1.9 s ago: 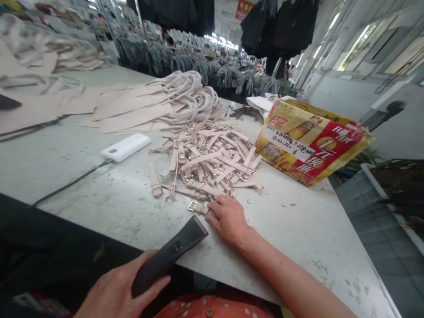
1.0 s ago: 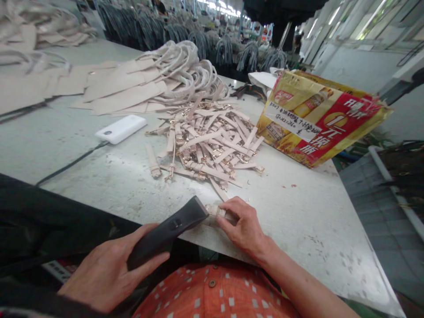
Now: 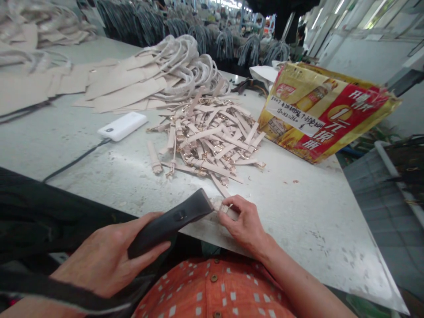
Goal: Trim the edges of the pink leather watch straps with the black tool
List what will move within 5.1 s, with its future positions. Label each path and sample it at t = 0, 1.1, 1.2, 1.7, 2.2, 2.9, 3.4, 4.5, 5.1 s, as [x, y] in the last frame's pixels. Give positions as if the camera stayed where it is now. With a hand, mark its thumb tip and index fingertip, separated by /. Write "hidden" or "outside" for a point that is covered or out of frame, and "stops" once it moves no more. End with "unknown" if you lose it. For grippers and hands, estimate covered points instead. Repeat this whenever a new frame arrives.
black electric trimmer: [172, 222] [178, 229] [180, 226] [186, 226] [189, 222] [193, 221] [191, 222] [205, 215] [207, 203]
pink leather strap with buckle: [227, 210] [224, 218] [225, 218] [224, 217] [226, 219] [226, 221] [223, 216] [232, 212] [232, 216]
left hand: [165, 237]/[165, 229] [166, 244]/[171, 238] [166, 240]/[168, 241] [171, 240]/[172, 237] [175, 235]/[177, 230] [179, 234]/[181, 226] [178, 235]/[178, 231] [187, 225]/[188, 223] [195, 216]/[189, 214]
right hand: [219, 215]/[216, 213] [224, 221]/[215, 212] [224, 222]/[218, 213] [225, 220]/[216, 220] [227, 224]/[217, 220] [224, 222]/[219, 222] [226, 217]/[224, 222] [232, 219]/[227, 215] [237, 217]/[229, 199]

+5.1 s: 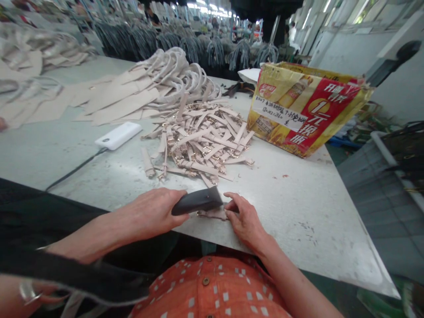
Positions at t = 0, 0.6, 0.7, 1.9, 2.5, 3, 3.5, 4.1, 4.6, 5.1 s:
black electric trimmer: [197, 201] [199, 213] [196, 206] [159, 214] [161, 218] [158, 227] [174, 229] [186, 222] [192, 219] [194, 219]
pink leather strap with buckle: [222, 213] [226, 212] [224, 214] [270, 179] [290, 171] stops
pink leather strap with buckle: [201, 168] [201, 168] [201, 168] [201, 168] [201, 168] [216, 196] [227, 216] [223, 218] [232, 218] [232, 214]
left hand: [184, 215]/[180, 213] [181, 224]/[184, 219] [182, 219]/[180, 218] [150, 228]/[148, 231] [150, 231]/[153, 231] [151, 242]/[154, 241] [163, 246]/[166, 245] [170, 234]/[174, 232] [174, 231]/[179, 226] [180, 231]/[182, 228]
right hand: [229, 215]/[220, 197] [228, 215]/[221, 200] [228, 215]/[220, 201] [267, 183]/[262, 180] [211, 174]/[206, 166] [221, 201]/[215, 197] [223, 221]/[219, 212] [218, 218]/[216, 223] [222, 213]/[220, 218] [225, 204]/[226, 211]

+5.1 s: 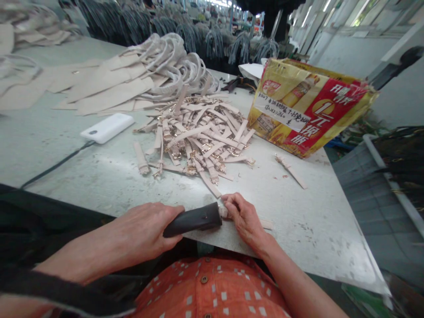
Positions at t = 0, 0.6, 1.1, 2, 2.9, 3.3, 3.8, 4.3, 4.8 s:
black electric trimmer: [192, 220] [196, 214] [193, 208] [192, 211] [190, 227] [206, 224] [206, 221] [198, 226] [190, 232]
pink leather strap with buckle: [233, 216] [237, 217] [238, 218] [230, 224] [235, 225] [236, 224] [236, 220] [227, 225] [229, 228]
left hand: [178, 233]/[179, 229] [179, 224]/[183, 219] [178, 221]/[182, 216] [178, 226]/[179, 223] [171, 238]/[176, 231] [185, 233]/[189, 230] [187, 231]/[190, 226] unknown
right hand: [225, 204]/[226, 212] [234, 222]/[229, 211] [235, 227]/[228, 208] [228, 225]/[223, 224] [230, 231]/[222, 205] [232, 225]/[224, 202] [233, 223]/[226, 221] [229, 223]/[223, 230] [228, 229]/[227, 230]

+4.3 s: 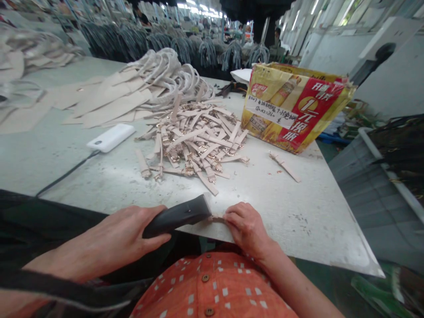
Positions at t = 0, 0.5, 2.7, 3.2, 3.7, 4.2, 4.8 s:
black electric trimmer: [197, 223] [189, 229] [175, 220] [181, 217] [161, 223] [165, 228] [180, 223]
pink leather strap with buckle: [224, 220] [226, 222] [224, 219] [243, 194] [284, 170] stops
pink leather strap with buckle: [206, 180] [206, 180] [206, 180] [206, 180] [206, 180] [205, 172] [221, 211]
right hand: [227, 219]/[222, 225] [226, 225]/[225, 225] [227, 224]/[220, 220] [247, 197]/[243, 194] unknown

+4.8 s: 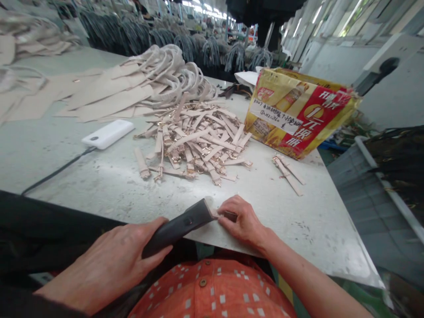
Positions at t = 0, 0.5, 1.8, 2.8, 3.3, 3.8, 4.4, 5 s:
black electric trimmer: [180, 227] [195, 222] [201, 218] [206, 212] [192, 213] [188, 201] [201, 205] [179, 226]
pink leather strap with buckle: [223, 216] [228, 217] [228, 211] [232, 208] [228, 211] [224, 210] [230, 207] [226, 222]
right hand: [219, 219]/[215, 219] [226, 223]/[223, 216] [229, 217]/[223, 201] [231, 215]/[222, 198] [230, 214]/[222, 198] [228, 212]/[222, 198] [225, 212]/[223, 210] [223, 223]/[219, 227]

